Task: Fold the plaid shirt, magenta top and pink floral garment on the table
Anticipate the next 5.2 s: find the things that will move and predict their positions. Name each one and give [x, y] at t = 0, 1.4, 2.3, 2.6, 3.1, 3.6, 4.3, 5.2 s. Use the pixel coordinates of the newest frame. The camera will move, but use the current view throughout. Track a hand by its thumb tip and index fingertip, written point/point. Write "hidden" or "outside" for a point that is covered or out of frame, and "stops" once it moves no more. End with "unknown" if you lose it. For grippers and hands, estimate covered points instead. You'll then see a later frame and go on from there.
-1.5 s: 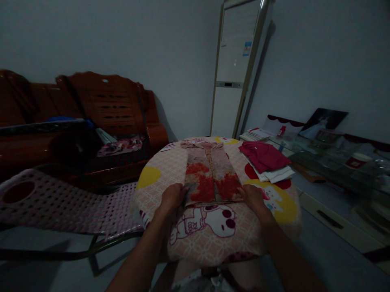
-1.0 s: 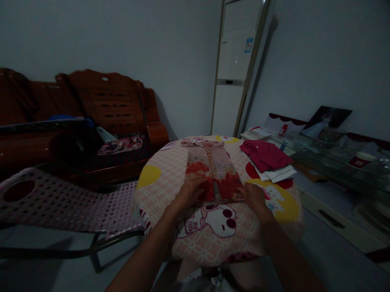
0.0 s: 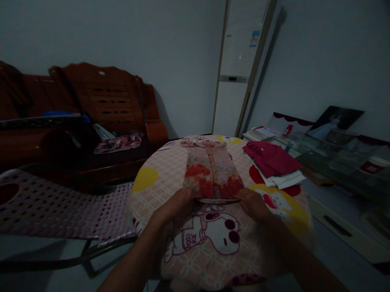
pink floral garment: [211, 170] [213, 176] [217, 193] [216, 195] [216, 196] stops
left hand: [192, 201]/[205, 201] [199, 200]/[201, 203] [194, 151]/[193, 153] [194, 156]/[193, 157] [195, 152]/[195, 151] stops
right hand: [241, 200]/[234, 200] [240, 201]/[245, 202] unknown

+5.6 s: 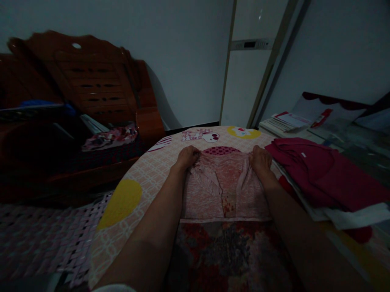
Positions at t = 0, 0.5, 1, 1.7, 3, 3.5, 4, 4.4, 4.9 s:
left hand: [196, 155]/[200, 153] [190, 151]/[193, 151] [188, 155]/[193, 153] [192, 157]/[198, 154] [210, 165]/[213, 164] [209, 165]/[215, 161] [207, 163]/[211, 160] [202, 160]/[205, 157] [202, 159]/[205, 157]
right hand: [252, 154]/[252, 152] [233, 156]/[229, 157] [215, 165]/[211, 163] [221, 166]/[220, 162] [225, 166]/[221, 167] [228, 166]/[228, 170] [233, 166]/[229, 167] [228, 176]/[227, 177] [224, 183]/[227, 183]

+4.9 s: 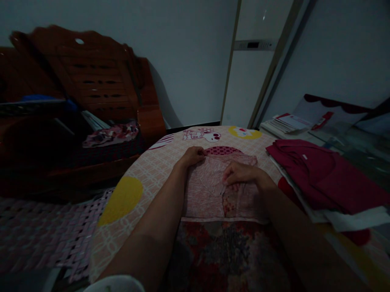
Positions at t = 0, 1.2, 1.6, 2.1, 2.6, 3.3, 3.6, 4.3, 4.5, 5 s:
left hand: [203, 159]/[206, 156] [239, 166]/[242, 157] [231, 164]/[232, 162] [232, 168]/[238, 165] [227, 161]/[230, 158] [222, 162]/[223, 160] [222, 162]/[222, 160] unknown
right hand: [225, 183]/[228, 183] [250, 147]/[249, 148] [254, 156]/[248, 155] [253, 159]/[248, 158] [252, 155]/[252, 156] [253, 156]/[252, 153] [244, 153]/[243, 153] [253, 150]/[254, 149] [250, 152]/[249, 151] [258, 149]/[258, 149]

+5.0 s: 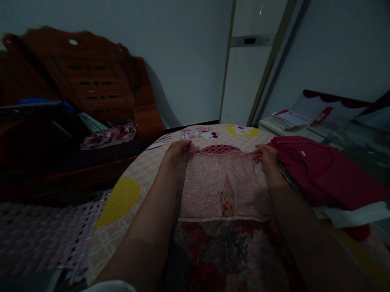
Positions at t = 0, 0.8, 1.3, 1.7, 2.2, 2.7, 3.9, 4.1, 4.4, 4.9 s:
pink floral garment: [224, 217] [224, 217] [222, 217] [224, 228] [225, 224] [225, 226] [220, 195] [220, 193] [223, 190] [223, 189]
left hand: [191, 144]/[191, 143] [189, 148]/[188, 145] [189, 153]/[187, 150] [210, 212]/[214, 209] [213, 227]/[215, 217] [218, 218]/[223, 213] [211, 157]/[213, 153] [216, 174]/[219, 163] [213, 176]/[216, 165] [190, 159]/[188, 158]
right hand: [256, 146]/[256, 147] [255, 150]/[255, 152] [258, 160]/[259, 159] [247, 214]/[242, 212] [244, 226]/[244, 222] [245, 223]/[245, 221] [230, 158]/[227, 154] [227, 172]/[223, 162] [237, 175]/[233, 166] [251, 163]/[246, 164]

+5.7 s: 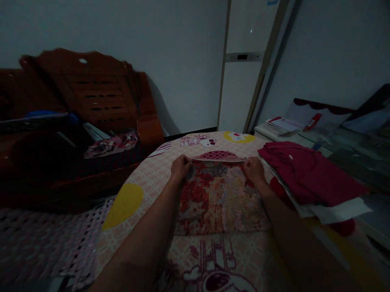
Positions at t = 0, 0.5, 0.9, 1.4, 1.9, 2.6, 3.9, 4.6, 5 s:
pink floral garment: [220, 196] [220, 196] [221, 195] [221, 194] [221, 195] [224, 206] stops
left hand: [191, 163]/[190, 161] [188, 162]/[188, 157] [190, 163]/[189, 158] [194, 160]/[189, 161] [193, 162]/[191, 159] [185, 198]/[190, 193] [217, 213]/[218, 215] [231, 226]/[242, 218] [235, 228]/[241, 225]
right hand: [246, 162]/[244, 166] [245, 163]/[244, 166] [244, 166]/[241, 166] [241, 162]/[244, 163] [244, 161]/[247, 158] [257, 194]/[258, 188] [249, 204]/[250, 204] [244, 201]/[243, 204] [245, 192]/[243, 192]

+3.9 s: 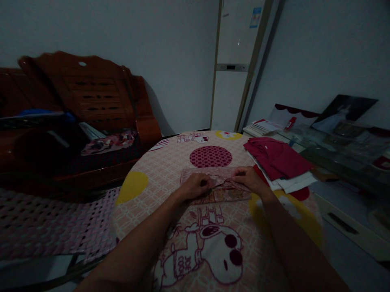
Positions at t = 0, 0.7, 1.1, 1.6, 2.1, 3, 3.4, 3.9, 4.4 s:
left hand: [209, 188]/[210, 190] [220, 196]/[228, 191] [222, 196]/[228, 196] [206, 186]/[211, 174] [208, 187]/[212, 174] [185, 171]/[185, 172] [186, 172]/[183, 173] [186, 173]/[184, 175] [190, 173]/[183, 176]
right hand: [233, 180]/[234, 180] [229, 177]/[229, 181] [231, 173]/[229, 174] [222, 179]/[217, 172] [221, 180]/[219, 170] [234, 172]/[231, 165] [235, 173]/[237, 170] [236, 172]/[237, 169] [238, 171]/[238, 165]

